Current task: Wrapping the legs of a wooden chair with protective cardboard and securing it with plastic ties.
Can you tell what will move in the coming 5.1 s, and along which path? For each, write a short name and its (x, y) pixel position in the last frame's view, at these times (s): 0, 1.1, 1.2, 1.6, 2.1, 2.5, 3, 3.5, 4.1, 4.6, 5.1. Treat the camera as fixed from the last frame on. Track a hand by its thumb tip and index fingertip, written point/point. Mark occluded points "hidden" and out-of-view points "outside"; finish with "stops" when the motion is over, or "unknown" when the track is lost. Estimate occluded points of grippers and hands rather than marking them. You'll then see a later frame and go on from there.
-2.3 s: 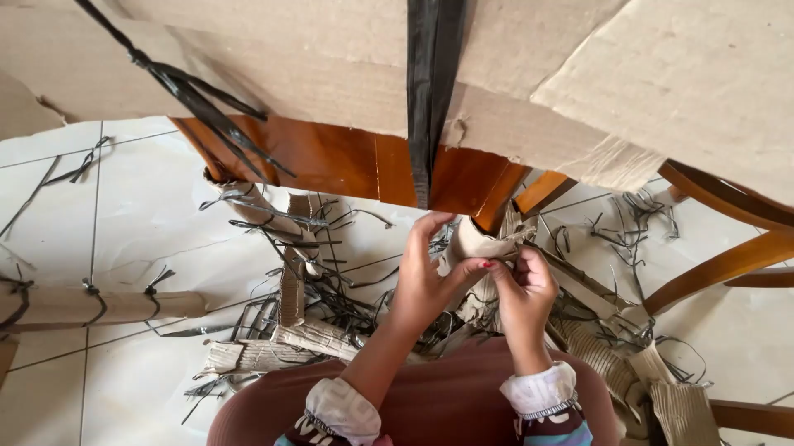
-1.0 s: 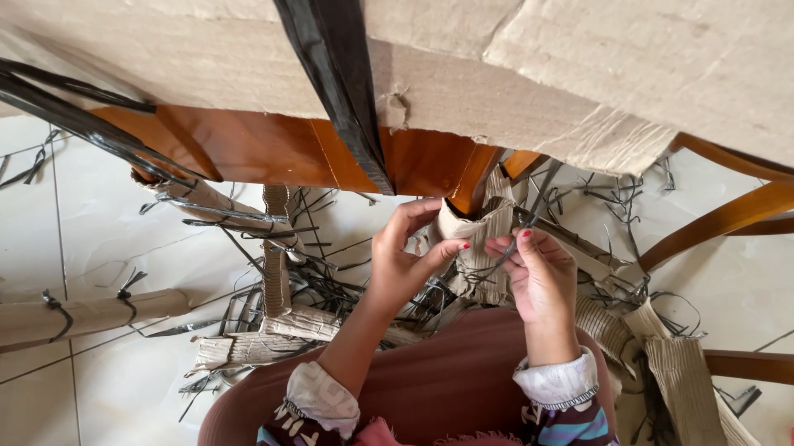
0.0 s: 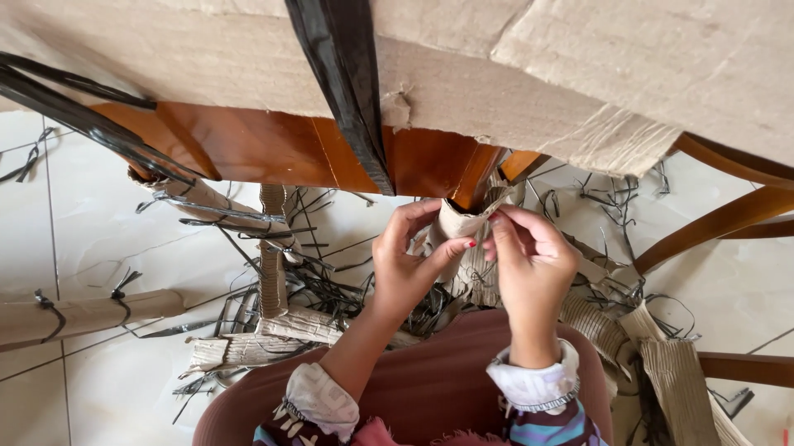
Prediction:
black plastic tie: (493, 218) (433, 202) (426, 203) (444, 235) (458, 245) (474, 276) (482, 276) (507, 247) (464, 231) (452, 227) (447, 222)
cardboard leg sleeve: (462, 225) (449, 221) (447, 221) (439, 222) (443, 230) stops
left hand: (472, 242)/(437, 204) (417, 206)/(420, 200) (396, 206)/(400, 202) (456, 272)/(457, 278) (526, 337)/(541, 341) (427, 276)/(458, 268) (455, 248)/(478, 244) (471, 247)/(482, 247) (456, 231)/(452, 223) (434, 209)/(426, 210) (432, 215)/(430, 207)
right hand: (501, 219)/(498, 210) (456, 218)/(477, 202) (451, 217)/(475, 198) (450, 229)/(471, 202) (477, 266)/(482, 265) (475, 292)/(474, 319) (505, 290)/(498, 327) (524, 259)/(538, 245) (484, 229)/(482, 204) (483, 229)/(472, 195) (473, 226)/(475, 199)

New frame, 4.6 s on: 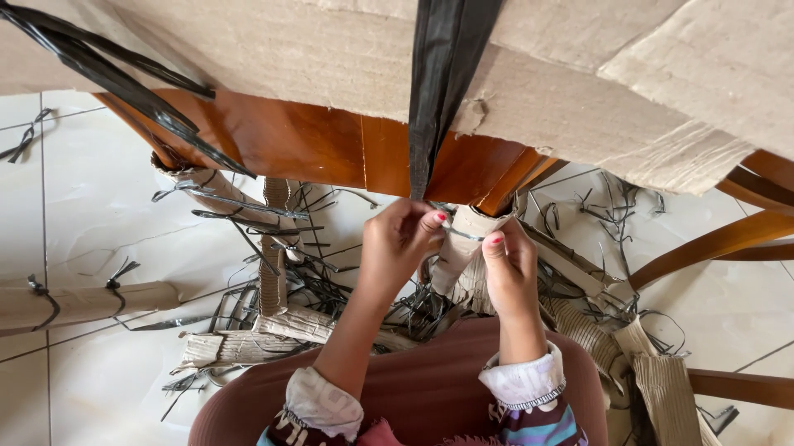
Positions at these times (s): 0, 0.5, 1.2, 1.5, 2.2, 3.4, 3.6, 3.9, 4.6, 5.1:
black plastic tie: (464, 233) (463, 228) (462, 246) (519, 264) (532, 263) (533, 235) (531, 239) (519, 258) (523, 253) (514, 254)
cardboard leg sleeve: (464, 240) (464, 240) (464, 240) (464, 240) (464, 240) (475, 238) (474, 236) (477, 235) (487, 220) (477, 230)
left hand: (449, 215)/(440, 215) (448, 221)/(447, 212) (450, 237)/(449, 242) (461, 252)/(464, 247) (480, 257)/(455, 237) (464, 212)/(455, 200) (467, 216)/(451, 207) (457, 232)/(451, 233) (479, 265)/(506, 256) (492, 267)/(500, 252)
right hand: (495, 237)/(484, 203) (490, 233)/(492, 207) (472, 234)/(496, 237) (499, 238)/(511, 237) (514, 243)/(518, 241) (517, 222)/(511, 223) (518, 227)/(515, 230) (505, 239)/(510, 247) (510, 243)/(506, 245) (487, 296)/(486, 291)

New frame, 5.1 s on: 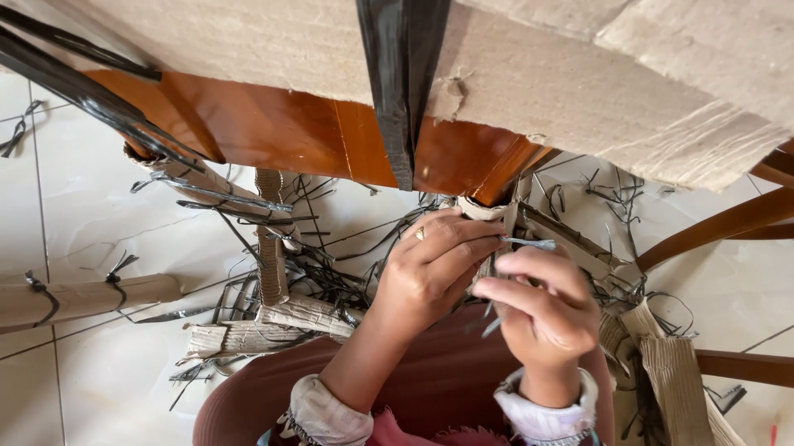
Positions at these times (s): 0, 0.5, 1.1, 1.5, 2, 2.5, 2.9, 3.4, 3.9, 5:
black plastic tie: (511, 244) (503, 248) (488, 239) (491, 248) (470, 236) (471, 231) (465, 226) (469, 225) (468, 226) (502, 235)
left hand: (488, 259)/(497, 242) (493, 239)/(502, 243) (480, 254)/(487, 267) (477, 245)/(482, 252) (462, 229)/(456, 232) (457, 226)/(451, 229) (443, 221)/(433, 225) (430, 210)/(423, 211) (447, 233)/(430, 214) (500, 231)/(498, 232)
right hand: (483, 288)/(482, 283) (522, 239)/(512, 242) (491, 241)/(486, 234) (489, 250)/(502, 240) (498, 244)/(503, 230) (493, 247)/(498, 231) (510, 257)/(511, 259) (530, 229)/(521, 249) (510, 205)/(504, 224) (528, 225)/(518, 239)

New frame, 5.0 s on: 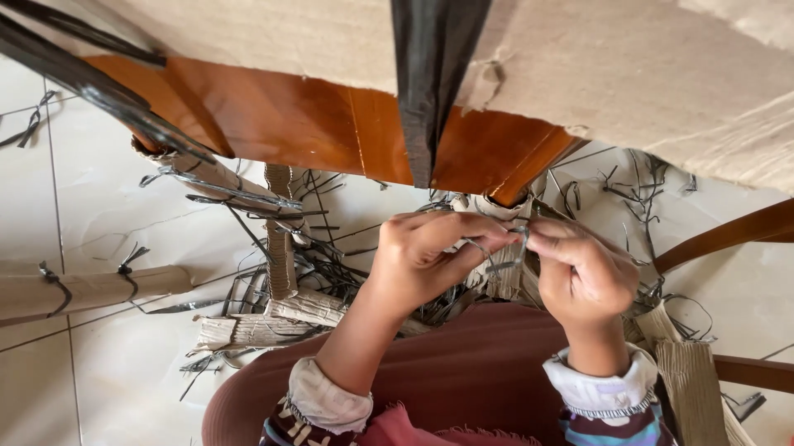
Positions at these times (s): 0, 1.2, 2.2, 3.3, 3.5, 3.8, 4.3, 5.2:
black plastic tie: (516, 235) (473, 224) (489, 226) (505, 249) (520, 230) (516, 238) (512, 236) (498, 231)
left hand: (515, 231)/(513, 233) (471, 219)/(462, 204) (498, 260)/(514, 267) (506, 254)/(520, 259) (507, 255)/(517, 242) (490, 255)/(503, 245) (488, 245)/(505, 241) (474, 242)/(481, 229)
right hand: (543, 225)/(532, 239) (498, 215)/(515, 220) (503, 215)/(502, 229) (521, 217)/(508, 231) (508, 231)/(500, 228) (508, 274)/(503, 270) (519, 242)/(521, 236) (498, 245)/(501, 243)

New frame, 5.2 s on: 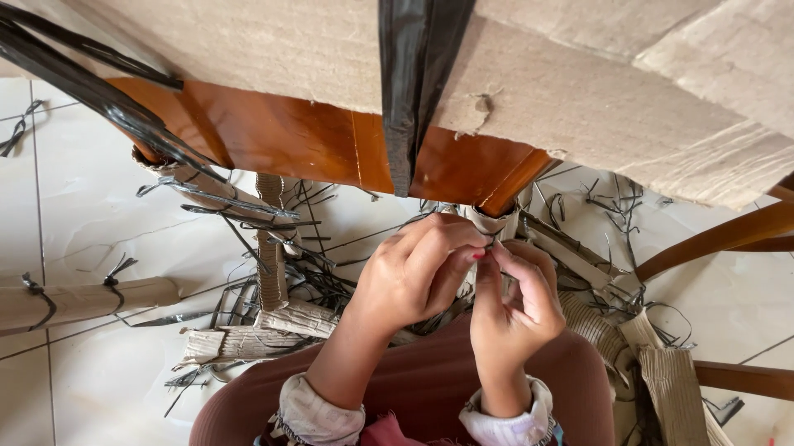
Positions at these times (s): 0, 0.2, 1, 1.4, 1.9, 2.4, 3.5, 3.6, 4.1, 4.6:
black plastic tie: (490, 240) (489, 246) (491, 237) (490, 244) (497, 235) (464, 223) stops
left hand: (470, 250)/(476, 238) (473, 269)/(464, 255) (478, 256)/(456, 232) (477, 243)/(448, 227) (453, 229)/(435, 251) (427, 271)/(430, 249) (399, 333)/(401, 306) (404, 341)/(407, 311) (432, 397)/(432, 372) (436, 398)/(437, 383)
right hand: (491, 253)/(494, 252) (506, 262)/(495, 250) (493, 262)/(499, 240) (491, 259)/(497, 253) (524, 237)/(524, 243) (419, 266)/(424, 249) (405, 219)/(433, 211) (399, 230)/(418, 228) (472, 323)/(476, 336) (407, 321)/(406, 314)

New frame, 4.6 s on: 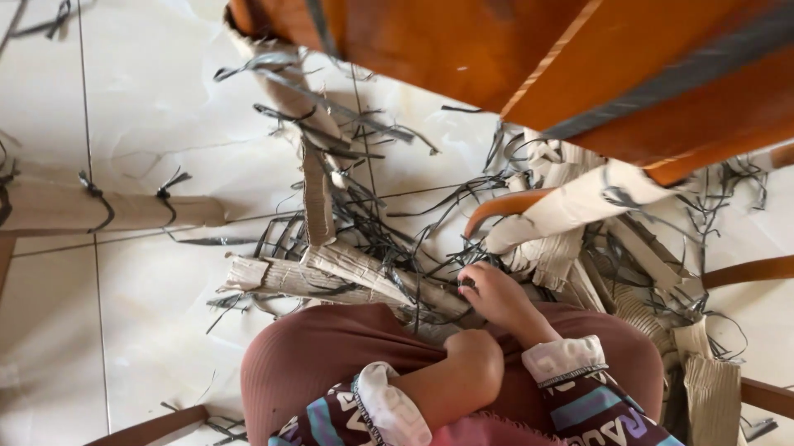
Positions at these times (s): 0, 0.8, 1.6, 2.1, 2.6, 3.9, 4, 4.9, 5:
black plastic tie: hidden (417, 250) (666, 338) (554, 234) (552, 226) (487, 178) (504, 182) (506, 262) (512, 266)
cardboard leg sleeve: (583, 202) (583, 202) (583, 202) (584, 206) (596, 203) (613, 208) (611, 209) (590, 207) (588, 207)
left hand: (483, 369)/(482, 354) (455, 309)/(442, 317) (481, 249)/(484, 231) (548, 227)/(539, 196) (534, 197)/(526, 200) (545, 204)/(549, 165) (544, 203)/(554, 181) (575, 244)/(590, 252) (583, 249)/(601, 261)
right hand: (462, 288)/(460, 280) (412, 244)/(412, 242) (592, 307)/(581, 302) (578, 223)/(585, 194) (566, 216)/(590, 174) (549, 194)/(555, 192) (544, 198)/(550, 196) (551, 229)/(561, 215) (546, 232)/(557, 219)

